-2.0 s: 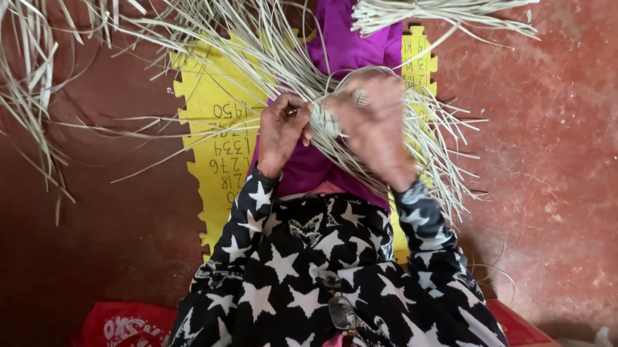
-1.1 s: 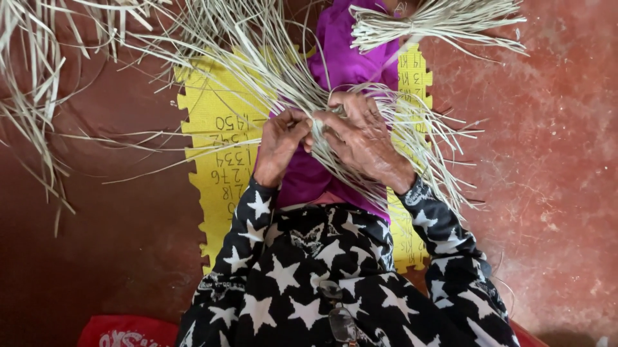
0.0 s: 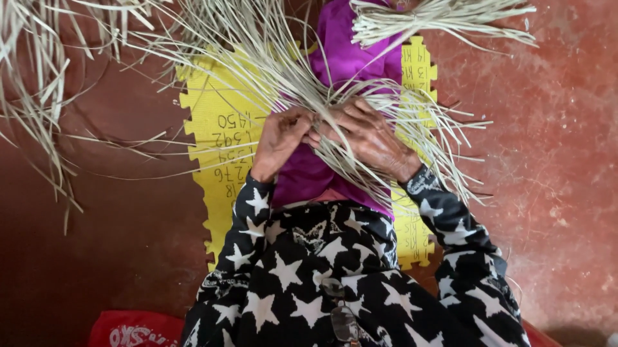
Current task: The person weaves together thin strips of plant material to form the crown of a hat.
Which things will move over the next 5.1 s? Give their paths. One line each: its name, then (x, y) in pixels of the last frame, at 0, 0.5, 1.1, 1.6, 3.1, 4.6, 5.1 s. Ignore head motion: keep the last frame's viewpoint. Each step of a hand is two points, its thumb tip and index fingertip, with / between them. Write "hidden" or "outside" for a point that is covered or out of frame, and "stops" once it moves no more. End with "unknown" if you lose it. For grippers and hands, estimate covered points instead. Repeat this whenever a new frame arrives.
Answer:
partly woven straw hat crown with loose strands: (330, 121) (336, 120) (339, 120) (342, 120) (355, 78) (346, 80) (342, 86)
left hand: (301, 133)/(318, 127) (316, 119)/(311, 130) (314, 109)/(314, 124) (328, 119)/(322, 116) (340, 96)/(335, 77) (332, 90)/(323, 78) (325, 97)/(309, 80)
right hand: (326, 123)/(319, 125) (321, 17)/(313, 18) (332, 157)/(332, 160) (325, 162)/(328, 155) (357, 94)/(345, 84) (245, 178)/(233, 183) (347, 126)/(350, 99)

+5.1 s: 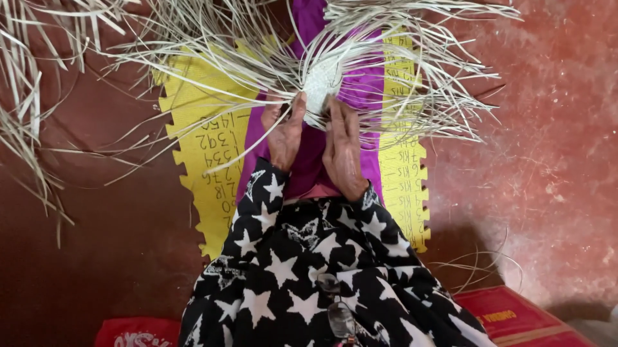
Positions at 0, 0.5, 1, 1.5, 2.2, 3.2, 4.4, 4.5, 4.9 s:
partly woven straw hat crown with loose strands: (322, 83) (314, 80) (310, 82) (313, 79) (313, 75) (297, 82) (304, 96) (306, 93) (309, 93)
left hand: (306, 96)/(288, 79) (302, 99)/(282, 83) (297, 98)/(274, 85) (295, 96)/(274, 83) (297, 115)/(268, 96) (276, 106)/(278, 106) (281, 103)/(280, 107) (282, 104)/(283, 112) (284, 105)/(285, 111)
right hand: (330, 124)/(329, 96) (317, 114)/(316, 84) (319, 108)/(316, 80) (325, 110)/(318, 81) (300, 123)/(301, 96) (289, 107)/(279, 91) (313, 122)/(311, 118) (300, 117)/(308, 109) (304, 115)/(310, 111)

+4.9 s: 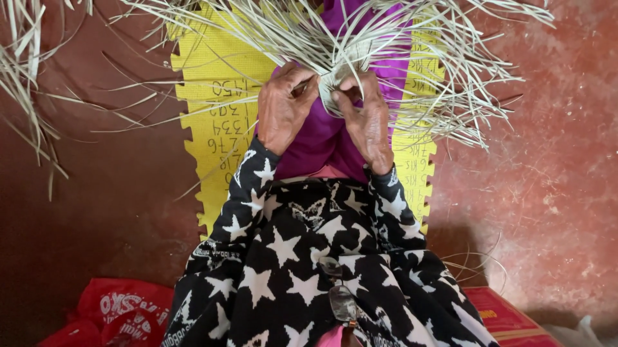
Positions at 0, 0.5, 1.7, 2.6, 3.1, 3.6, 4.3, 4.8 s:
left hand: (316, 79)/(316, 85) (320, 80)/(321, 84) (324, 85)/(329, 81) (323, 85)/(326, 80) (323, 91)/(324, 77) (318, 88)/(314, 92) (319, 87)/(318, 91) (325, 90)/(321, 93)
right hand: (335, 93)/(343, 89) (333, 101)/(330, 82) (334, 91)/(332, 95) (341, 75)/(335, 70) (326, 84)/(328, 78) (349, 93)/(338, 104) (335, 104)/(329, 92) (334, 98)/(327, 96)

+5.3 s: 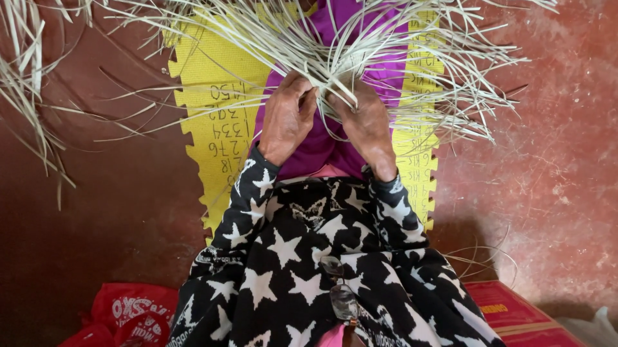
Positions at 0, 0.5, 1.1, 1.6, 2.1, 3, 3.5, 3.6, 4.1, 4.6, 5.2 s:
partly woven straw hat crown with loose strands: (340, 73) (340, 71) (337, 77) (337, 75) (334, 72) (338, 74) (336, 74) (336, 75) (338, 79) (340, 86) (345, 85)
left hand: (316, 89)/(314, 93) (316, 90)/(314, 94) (318, 94)/(315, 97) (319, 93)/(328, 75) (316, 89)/(321, 83) (319, 91)/(315, 87) (319, 94)/(319, 89) (321, 95)/(319, 92) (315, 90)/(310, 95) (317, 91)/(311, 92) (319, 97)/(314, 99)
right hand: (332, 95)/(325, 97) (320, 106)/(320, 100) (330, 102)/(333, 98) (324, 82)/(327, 76) (324, 88)/(319, 73) (316, 84)/(313, 84) (330, 77)/(330, 70) (335, 84)/(336, 77) (342, 106)/(337, 103) (342, 117)/(338, 117) (334, 109)/(329, 105)

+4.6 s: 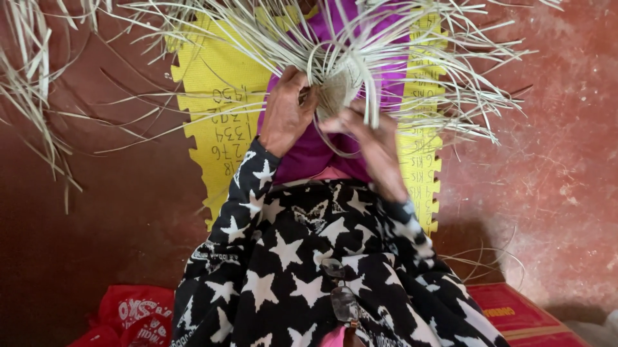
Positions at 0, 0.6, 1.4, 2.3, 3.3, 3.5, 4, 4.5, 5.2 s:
partly woven straw hat crown with loose strands: (338, 83) (342, 82) (341, 76) (340, 65) (344, 70) stops
left hand: (315, 88)/(309, 89) (317, 94)/(312, 96) (331, 89)/(331, 79) (320, 81)/(321, 69) (322, 80)/(310, 90) (324, 75)/(310, 89) (324, 81)/(307, 95) stops
right hand: (340, 114)/(335, 114) (332, 107)/(326, 103) (361, 127)/(333, 65) (321, 81)/(324, 63) (350, 98)/(344, 101) (370, 107)/(370, 104) (336, 97)/(339, 92) (336, 99)/(341, 97) (387, 157)/(366, 99)

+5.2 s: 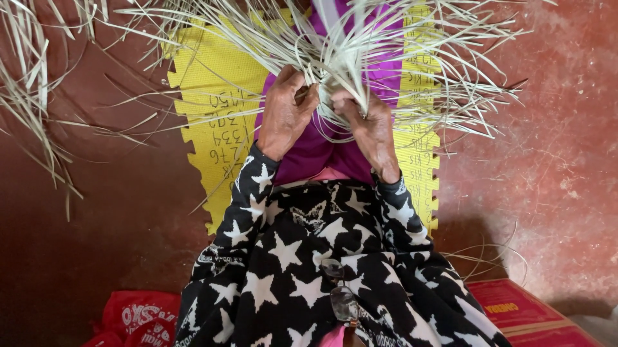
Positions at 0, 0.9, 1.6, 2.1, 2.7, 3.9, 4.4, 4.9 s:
partly woven straw hat crown with loose strands: (335, 75) (335, 77) (335, 80) (335, 80) (332, 80) (329, 80) (325, 67) (319, 61)
left hand: (317, 85)/(301, 98) (322, 88)/(324, 73) (314, 80)/(303, 92) (305, 76)/(294, 92) (280, 25)/(283, 33) (302, 96)/(303, 95) (299, 82)/(297, 80) (297, 79)/(294, 79)
right hand: (378, 156)/(355, 99) (328, 85)/(322, 85) (305, 131)/(334, 94) (334, 119)/(324, 97) (328, 122)/(317, 97) (325, 127)/(316, 98) (329, 119)/(318, 87) (310, 103)/(323, 66)

